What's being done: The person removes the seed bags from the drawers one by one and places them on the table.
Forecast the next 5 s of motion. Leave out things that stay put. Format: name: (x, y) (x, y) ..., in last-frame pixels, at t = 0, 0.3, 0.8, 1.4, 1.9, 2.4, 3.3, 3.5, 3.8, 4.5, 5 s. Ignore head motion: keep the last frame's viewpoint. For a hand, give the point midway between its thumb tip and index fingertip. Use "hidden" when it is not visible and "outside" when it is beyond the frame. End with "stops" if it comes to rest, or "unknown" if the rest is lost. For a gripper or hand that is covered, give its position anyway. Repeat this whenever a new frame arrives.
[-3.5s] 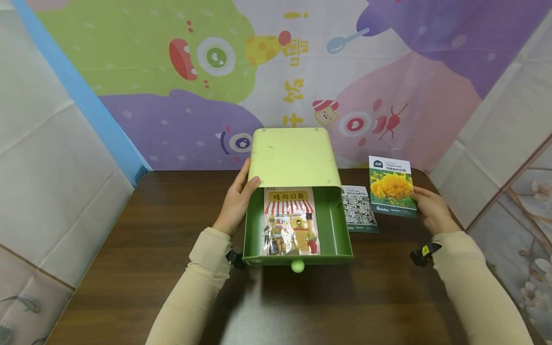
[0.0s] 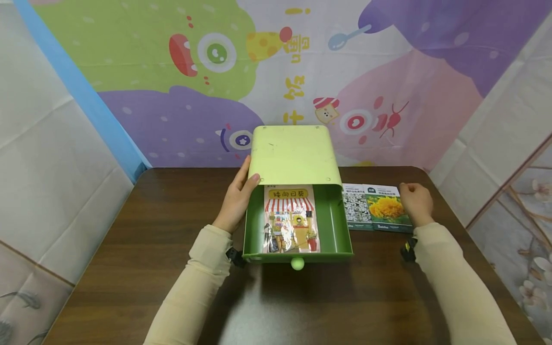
pink illustrated seed packet: (290, 219) (290, 219) (290, 219) (290, 219) (290, 219) (290, 219) (287, 220) (285, 220) (283, 220) (279, 220) (278, 220)
right hand: (395, 185) (377, 171) (349, 167) (313, 194) (299, 209) (296, 209) (293, 212) (291, 213) (290, 213) (290, 209) (295, 200)

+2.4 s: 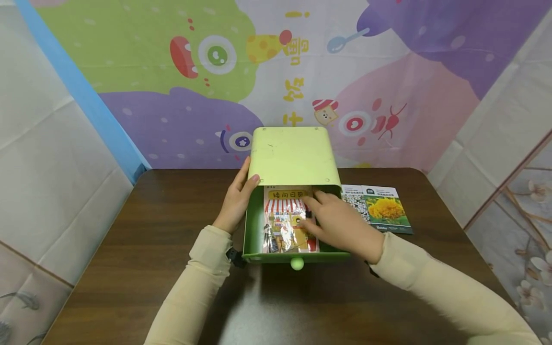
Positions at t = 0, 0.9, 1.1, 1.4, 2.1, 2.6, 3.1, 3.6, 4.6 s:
right hand: (296, 209) (293, 213) (291, 213) (289, 213) (289, 210) (295, 201) (298, 198) (297, 205) (307, 207)

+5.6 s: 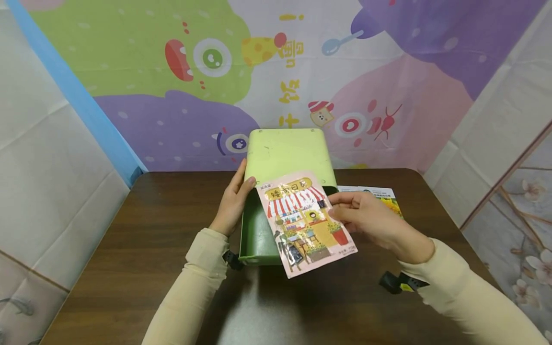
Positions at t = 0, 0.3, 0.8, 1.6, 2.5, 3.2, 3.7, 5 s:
pink illustrated seed packet: (304, 222) (321, 201) (355, 174) (396, 179) (409, 205) (408, 209) stops
right hand: (318, 207) (336, 191) (370, 171) (408, 181) (422, 205) (421, 207) (420, 211) (420, 216)

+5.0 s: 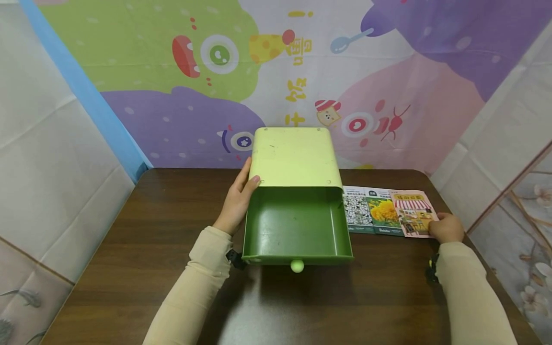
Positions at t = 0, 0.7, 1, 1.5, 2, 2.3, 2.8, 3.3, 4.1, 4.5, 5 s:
right hand: (426, 219) (424, 210) (417, 197) (392, 180) (360, 186) (342, 204) (313, 247) (297, 273) (290, 278) (291, 273) (291, 271)

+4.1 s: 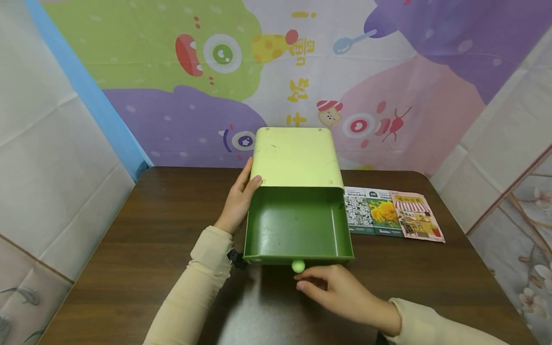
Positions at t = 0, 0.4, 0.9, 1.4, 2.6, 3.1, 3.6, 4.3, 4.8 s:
green drawer with round knob: (298, 226) (298, 226) (299, 225) (302, 222) (298, 203) (298, 197) stops
right hand: (291, 278) (292, 273) (292, 271) (295, 261) (288, 216) (289, 206) (288, 200) (289, 200) (297, 201)

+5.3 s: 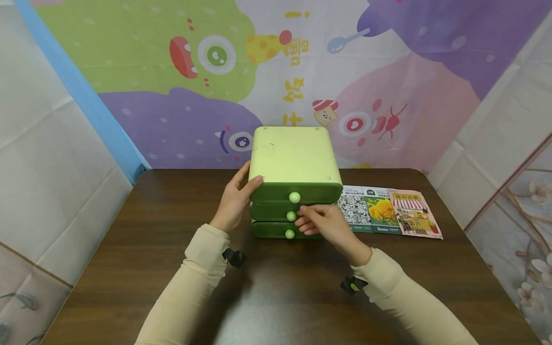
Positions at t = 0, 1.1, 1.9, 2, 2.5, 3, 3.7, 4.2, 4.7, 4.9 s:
green drawer with round knob: (291, 213) (292, 213) (293, 214) (293, 215) (293, 221) (293, 227) (295, 237) stops
right hand: (295, 209) (286, 219) (286, 221) (286, 222) (287, 232) (288, 245) (289, 268) (290, 276) (289, 281) (289, 282)

